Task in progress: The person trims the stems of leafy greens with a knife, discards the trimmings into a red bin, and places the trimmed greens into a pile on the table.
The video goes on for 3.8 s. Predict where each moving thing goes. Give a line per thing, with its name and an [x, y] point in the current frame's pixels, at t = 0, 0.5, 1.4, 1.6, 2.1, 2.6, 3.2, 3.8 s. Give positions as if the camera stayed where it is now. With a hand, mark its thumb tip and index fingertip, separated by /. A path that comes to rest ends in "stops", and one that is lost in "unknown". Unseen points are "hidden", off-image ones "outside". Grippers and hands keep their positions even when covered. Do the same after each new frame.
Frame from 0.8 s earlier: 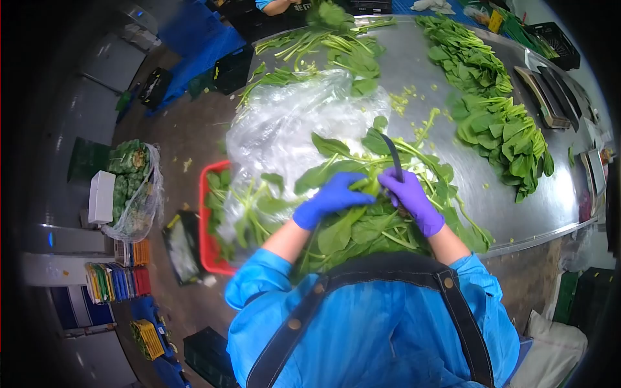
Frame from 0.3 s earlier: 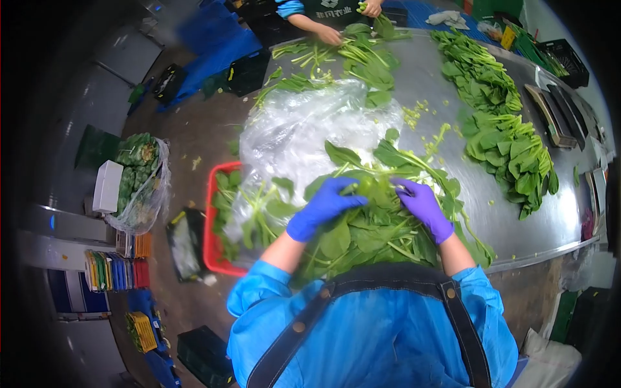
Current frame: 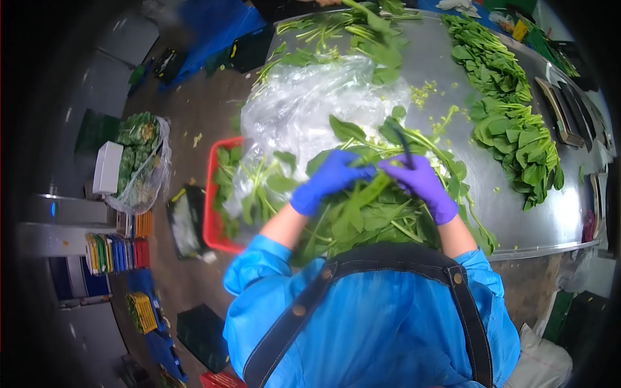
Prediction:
dark curved knife: [408, 157] [419, 154] [401, 159] [404, 159] [413, 151] [424, 140] [432, 128] [440, 115]
bunch of leafy greens: [359, 197] [357, 187] [370, 183] [373, 177] [364, 177] [365, 171] [377, 159] [389, 163]
left hand: [369, 175]/[368, 169] [384, 173]/[382, 156] [378, 161]/[378, 162] [384, 159]/[382, 153] [372, 176]/[370, 162] [368, 159]/[371, 149] [399, 131]/[402, 114] [405, 139]/[407, 132]
right hand: [388, 168]/[385, 166] [397, 166]/[395, 174] [391, 180]/[395, 180] [394, 178]/[394, 175] [412, 169]/[409, 156] [404, 150]/[405, 148] [438, 119]/[438, 107] [423, 126]/[421, 134]

